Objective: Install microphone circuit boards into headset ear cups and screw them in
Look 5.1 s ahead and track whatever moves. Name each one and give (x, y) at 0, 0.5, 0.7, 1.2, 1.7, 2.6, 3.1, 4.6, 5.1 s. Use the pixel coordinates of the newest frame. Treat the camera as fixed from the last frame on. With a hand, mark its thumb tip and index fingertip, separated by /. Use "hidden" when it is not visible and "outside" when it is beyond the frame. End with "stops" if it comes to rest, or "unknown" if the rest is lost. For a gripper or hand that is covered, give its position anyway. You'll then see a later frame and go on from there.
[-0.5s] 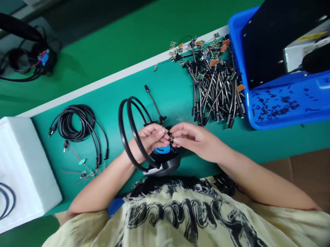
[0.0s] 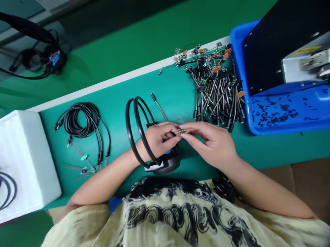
black headset with blue ear cup interior: (153, 139) (151, 139) (152, 139) (152, 139) (151, 138) (151, 138) (151, 138) (136, 141) (136, 139)
black gooseneck microphone boom: (160, 109) (154, 108) (152, 108) (151, 108) (152, 107) (152, 106) (153, 107) (156, 107) (156, 106)
small green circuit board: (182, 131) (172, 141) (170, 141) (170, 142) (172, 140) (170, 140) (169, 142) hidden hidden
left hand: (180, 140)/(179, 137) (169, 144)/(170, 141) (165, 144)/(168, 141) (165, 145)/(167, 140) (165, 145)/(169, 141) (163, 145)/(170, 141) (164, 147)/(170, 142) (164, 149)/(170, 146) (164, 148)/(169, 145)
right hand: (184, 135)/(180, 129) (174, 145)/(172, 139) (173, 144)/(166, 140) (171, 146)/(167, 140) (171, 144)/(171, 137) (170, 144)/(170, 138) (169, 145)/(169, 141) unknown

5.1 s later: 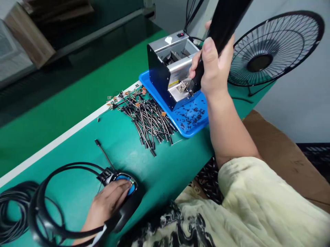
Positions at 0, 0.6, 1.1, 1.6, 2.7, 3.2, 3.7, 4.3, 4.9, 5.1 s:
black headset with blue ear cup interior: (88, 204) (107, 192) (109, 190) (110, 190) (115, 187) (113, 196) (115, 195) (109, 201) (105, 206) (101, 210)
black gooseneck microphone boom: (105, 155) (104, 162) (103, 161) (103, 163) (105, 159) (115, 150) (169, 175) (164, 193) hidden hidden
black electric screwdriver: (219, 31) (152, 121) (151, 124) (155, 127) (168, 129) hidden hidden (170, 125) hidden hidden
left hand: (127, 193)/(131, 188) (131, 193)/(134, 188) (131, 193)/(133, 188) (129, 196)/(132, 191) (132, 194)/(134, 185) (132, 214)/(129, 190) (136, 210)/(138, 192) (127, 210)/(133, 197) (136, 222)/(135, 194) (135, 223)/(137, 198)
right hand: (209, 41)/(209, 31) (123, 199)/(95, 166) (119, 210)/(104, 190) (113, 221)/(118, 196) (116, 223)/(99, 170) (121, 169)/(123, 169) (157, 203)/(151, 200) (158, 196)/(134, 197) (158, 196)/(140, 197) (157, 199)/(141, 195)

